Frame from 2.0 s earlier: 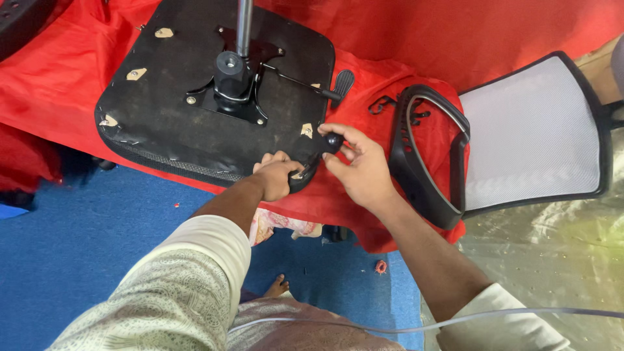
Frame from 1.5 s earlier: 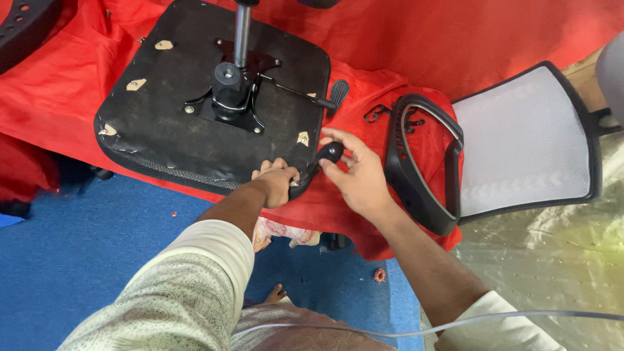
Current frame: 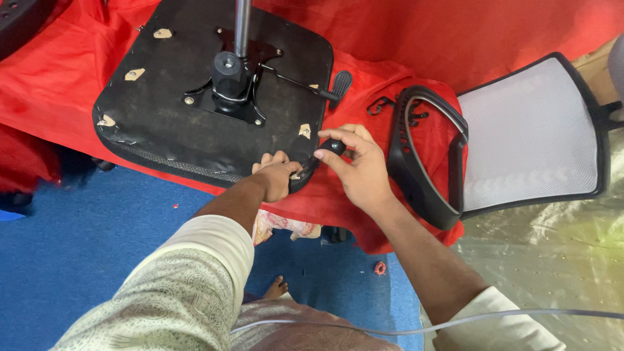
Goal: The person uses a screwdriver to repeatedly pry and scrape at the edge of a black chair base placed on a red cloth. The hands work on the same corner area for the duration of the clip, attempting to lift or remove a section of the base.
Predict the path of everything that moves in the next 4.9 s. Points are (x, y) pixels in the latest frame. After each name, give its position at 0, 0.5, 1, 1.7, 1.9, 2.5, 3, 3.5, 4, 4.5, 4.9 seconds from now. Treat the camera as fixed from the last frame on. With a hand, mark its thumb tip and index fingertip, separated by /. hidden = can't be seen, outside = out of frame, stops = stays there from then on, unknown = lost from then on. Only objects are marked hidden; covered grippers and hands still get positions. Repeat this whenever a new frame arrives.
left hand: (278, 187)/(303, 172) (279, 189)/(296, 176) (277, 190)/(301, 173) (276, 190)/(294, 179) (275, 193)/(296, 178) (277, 193)/(295, 179) (276, 193)/(295, 180) (275, 195)/(290, 185) (275, 196)/(294, 182) stops
right hand: (318, 156)/(318, 134) (316, 160)/(316, 142) (319, 159)/(320, 142) (321, 157)/(318, 131) (321, 162)/(315, 138) (322, 166)/(311, 141) (322, 160)/(313, 132) (326, 159)/(320, 124) (318, 160)/(313, 130) (312, 160)/(308, 137) (307, 161)/(308, 141)

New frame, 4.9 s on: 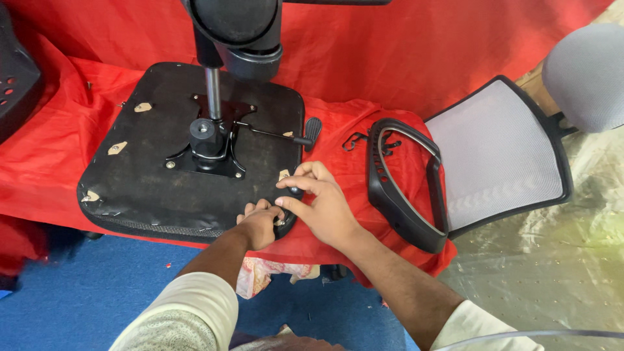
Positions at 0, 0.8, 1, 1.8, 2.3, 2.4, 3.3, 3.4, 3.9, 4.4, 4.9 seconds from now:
black-handled screwdriver: (293, 193) (294, 189) (297, 188) (321, 190) (316, 192) (316, 192) (317, 191) (317, 191) (318, 191) (316, 190) (307, 189)
right hand: (283, 204)/(281, 186) (288, 202)/(280, 176) (291, 196)/(280, 171) (329, 188)/(334, 166) (324, 190)/(328, 167) (324, 190)/(328, 167) (326, 186)/(329, 164) (327, 186)/(330, 165) (329, 185)/(331, 163) (325, 185)/(326, 164) (313, 192)/(302, 169)

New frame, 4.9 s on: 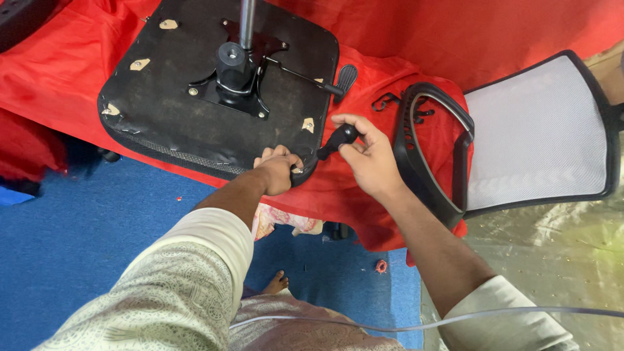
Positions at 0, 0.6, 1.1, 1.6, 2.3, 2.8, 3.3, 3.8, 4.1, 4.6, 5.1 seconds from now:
right hand: (338, 148)/(332, 121) (328, 143)/(330, 127) (327, 148)/(327, 130) (326, 146)/(326, 127) (340, 145)/(341, 112) (336, 146)/(339, 112) (318, 152)/(318, 116) (320, 152)/(330, 125) (345, 148)/(356, 129) (341, 148)/(353, 129) (342, 150)/(350, 129)

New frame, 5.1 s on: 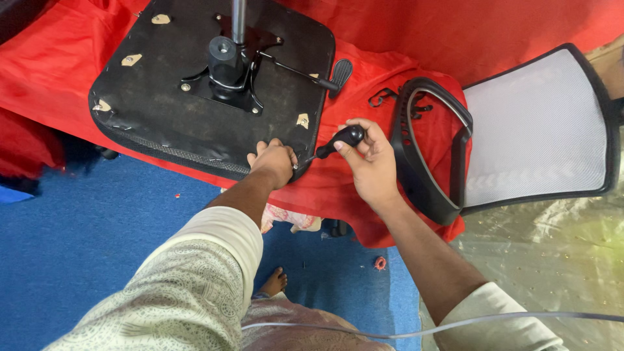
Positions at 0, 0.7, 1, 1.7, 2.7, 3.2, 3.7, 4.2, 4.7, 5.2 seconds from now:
black-handled screwdriver: (332, 145) (331, 145) (331, 144) (329, 137) (326, 136) (326, 137) (325, 138) (322, 134) stops
left hand: (284, 172)/(296, 167) (284, 171)/(296, 166) (284, 170)/(296, 167) (284, 171)/(298, 164) (308, 157)/(308, 154) (308, 160)/(306, 151) (305, 162)/(306, 155) (305, 159)/(303, 158) (312, 170)/(313, 149) (325, 166)/(309, 140)
right hand: (338, 145)/(347, 124) (339, 146)/(344, 121) (342, 145)/(343, 119) (327, 137)/(330, 120) (331, 135)/(327, 113) (329, 134)/(328, 111) (323, 137)/(323, 111) (318, 136)/(318, 112) (322, 135)/(323, 112) (316, 135)/(316, 109)

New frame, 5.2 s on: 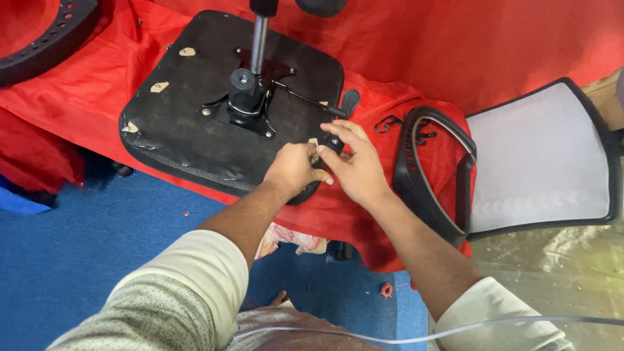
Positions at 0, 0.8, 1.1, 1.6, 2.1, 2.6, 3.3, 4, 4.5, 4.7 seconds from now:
left hand: (332, 181)/(317, 156) (320, 185)/(313, 167) (312, 176)/(316, 159) (309, 175)/(313, 164) (315, 180)/(311, 174) (300, 181)/(311, 178) (319, 171)/(329, 157) (312, 175)/(318, 169) (321, 185)/(318, 169) (320, 180)/(318, 169)
right hand: (324, 151)/(324, 127) (326, 155)/(326, 127) (322, 153)/(321, 128) (318, 157)/(312, 128) (322, 156)/(320, 128) (331, 153)/(333, 121) (341, 148)/(338, 122) (325, 161)/(325, 131) (330, 158)/(324, 133) (325, 158)/(322, 138)

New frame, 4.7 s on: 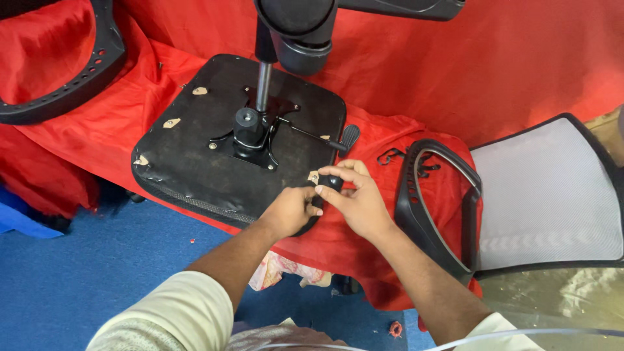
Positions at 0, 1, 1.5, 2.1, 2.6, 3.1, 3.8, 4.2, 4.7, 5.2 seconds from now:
left hand: (321, 212)/(320, 201) (329, 215)/(317, 201) (323, 209)/(322, 198) (318, 210)/(315, 203) (316, 208)/(320, 200) (319, 206)/(324, 197) (294, 207)/(310, 194) (287, 222)/(301, 209) (287, 225)/(306, 213) (310, 217)/(318, 191)
right hand: (324, 192)/(321, 173) (332, 199)/(329, 174) (326, 195)/(322, 173) (314, 197)/(311, 174) (319, 195)/(323, 173) (324, 194)/(331, 165) (323, 192)/(324, 172) (332, 190)/(338, 163) (330, 194)/(326, 165) (326, 191)/(323, 160)

